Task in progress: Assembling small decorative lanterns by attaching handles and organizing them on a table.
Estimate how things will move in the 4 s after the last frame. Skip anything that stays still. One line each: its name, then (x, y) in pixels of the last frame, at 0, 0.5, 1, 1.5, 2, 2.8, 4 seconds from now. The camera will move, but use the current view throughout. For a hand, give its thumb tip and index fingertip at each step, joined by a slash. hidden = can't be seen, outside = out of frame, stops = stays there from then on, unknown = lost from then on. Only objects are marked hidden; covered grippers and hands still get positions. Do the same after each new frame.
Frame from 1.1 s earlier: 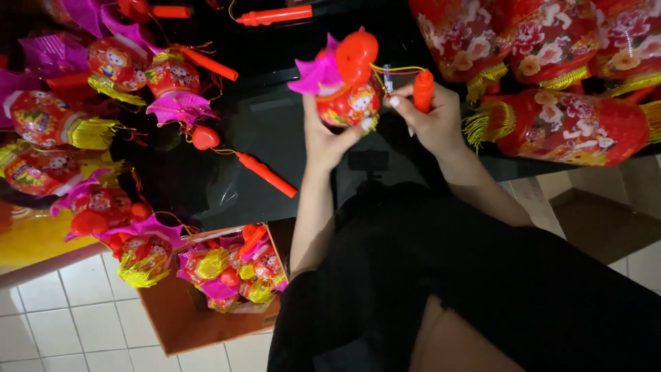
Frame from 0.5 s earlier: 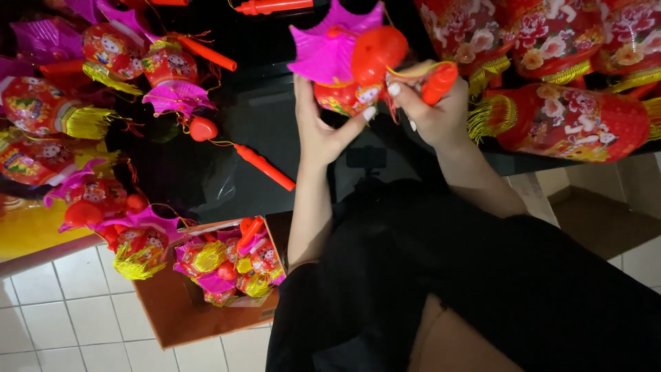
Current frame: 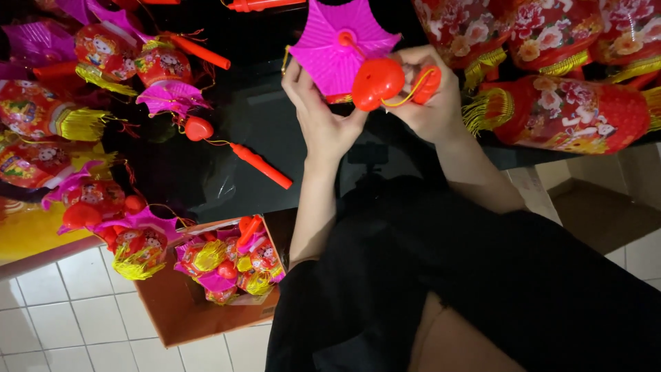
small red lantern with pink canopy and yellow tassel: (341, 64) (347, 64) (339, 125) (287, 113) (253, 112) stops
red plastic lantern handle stick: (426, 85) (418, 83) (414, 85) (392, 92) (392, 92) (377, 96) (370, 88)
left hand: (372, 94)/(312, 58) (375, 94)/(318, 62) (342, 161)/(344, 104) (306, 128)/(260, 110) (377, 82)/(371, 76) (374, 98)/(370, 81) (338, 83)/(337, 72)
right hand: (376, 98)/(392, 67) (381, 103)/(396, 107) (380, 106)/(386, 115) (388, 95)/(378, 81) (386, 106)/(391, 86) (386, 99)/(389, 111) (391, 100)/(391, 92)

